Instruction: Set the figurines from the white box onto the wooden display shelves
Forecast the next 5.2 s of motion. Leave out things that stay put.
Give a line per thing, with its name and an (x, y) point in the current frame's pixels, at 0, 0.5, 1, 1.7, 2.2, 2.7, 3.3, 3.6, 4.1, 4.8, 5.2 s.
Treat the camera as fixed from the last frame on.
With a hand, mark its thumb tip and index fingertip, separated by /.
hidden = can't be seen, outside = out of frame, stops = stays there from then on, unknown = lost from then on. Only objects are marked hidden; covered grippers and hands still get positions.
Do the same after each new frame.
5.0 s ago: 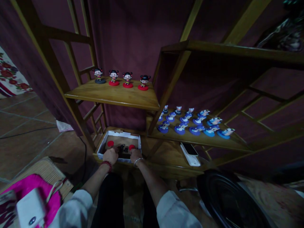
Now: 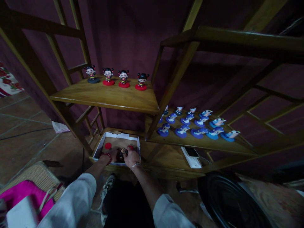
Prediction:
small black-haired doll figurine: (124, 152) (125, 151) (127, 151) (126, 150) (124, 151) (119, 154) (112, 157) (112, 155) (115, 157) (114, 165) (117, 164)
round red figurine base: hidden hidden (116, 147) (112, 151) (112, 153) (110, 157) (106, 161) (107, 159) (110, 163) (112, 166) (112, 167)
right hand: (126, 154)/(126, 150) (126, 153)/(126, 151) (126, 152)/(125, 149) (125, 150)/(124, 148) (124, 149)/(124, 146) (117, 155)/(120, 147) (109, 161)/(112, 146) (109, 161)/(110, 146) (112, 162)/(111, 149) (112, 173)/(108, 157) (114, 170)/(111, 157)

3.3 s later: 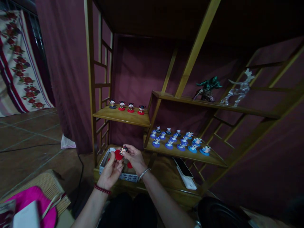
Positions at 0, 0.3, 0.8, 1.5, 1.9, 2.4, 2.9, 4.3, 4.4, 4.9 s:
left hand: (115, 151)/(120, 149) (116, 151)/(120, 150) (117, 153)/(121, 154) (119, 155)/(122, 153) (120, 154)/(122, 155) (118, 155)/(119, 155) (116, 156)/(119, 156) (114, 157)/(116, 155) stops
right hand: (122, 152)/(123, 146) (122, 152)/(122, 145) (124, 153)/(123, 147) (125, 154)/(122, 148) (126, 155)/(124, 149) (124, 156)/(121, 149) (122, 157)/(119, 151) (119, 157)/(116, 149) (119, 157)/(116, 149) (118, 156)/(115, 146)

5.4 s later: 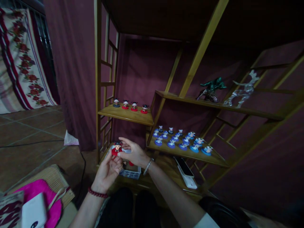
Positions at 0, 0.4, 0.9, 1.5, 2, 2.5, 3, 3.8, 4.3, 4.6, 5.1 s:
small black-haired doll figurine: (117, 146) (117, 142) (118, 136) (119, 126) (119, 115) (118, 106) (116, 105) stops
round red figurine base: (116, 152) (116, 148) (118, 141) (119, 131) (118, 120) (118, 111) (117, 109) stops
left hand: (115, 150)/(118, 151) (114, 146)/(118, 146) (115, 139)/(119, 140) (115, 130)/(119, 131) (115, 121)/(116, 120) (113, 117)/(115, 110) (111, 115)/(115, 108) (114, 111)/(115, 109) stops
right hand: (118, 155)/(118, 138) (118, 150)/(117, 140) (118, 144)/(117, 139) (118, 134)/(118, 128) (117, 123)/(118, 118) (116, 112)/(118, 110) (115, 110)/(119, 105) (114, 108)/(117, 105) (116, 109)/(116, 106) stops

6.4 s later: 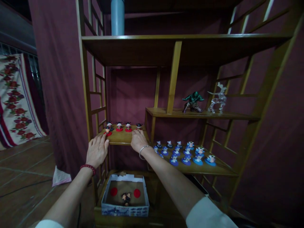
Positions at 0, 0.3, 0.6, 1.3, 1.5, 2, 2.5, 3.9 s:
left hand: (108, 142)/(107, 135) (109, 142)/(107, 135) (109, 142)/(108, 135) (109, 142)/(108, 135) (109, 142)/(108, 135) (109, 142)/(108, 136) (109, 142)/(107, 135) (110, 152)/(107, 139)
right hand: (133, 139)/(131, 135) (132, 137)/(132, 134) (131, 137)/(131, 134) (131, 135)/(131, 134) (132, 135)/(134, 135) (133, 136)/(136, 135) (126, 136)/(123, 134) (124, 156)/(117, 151)

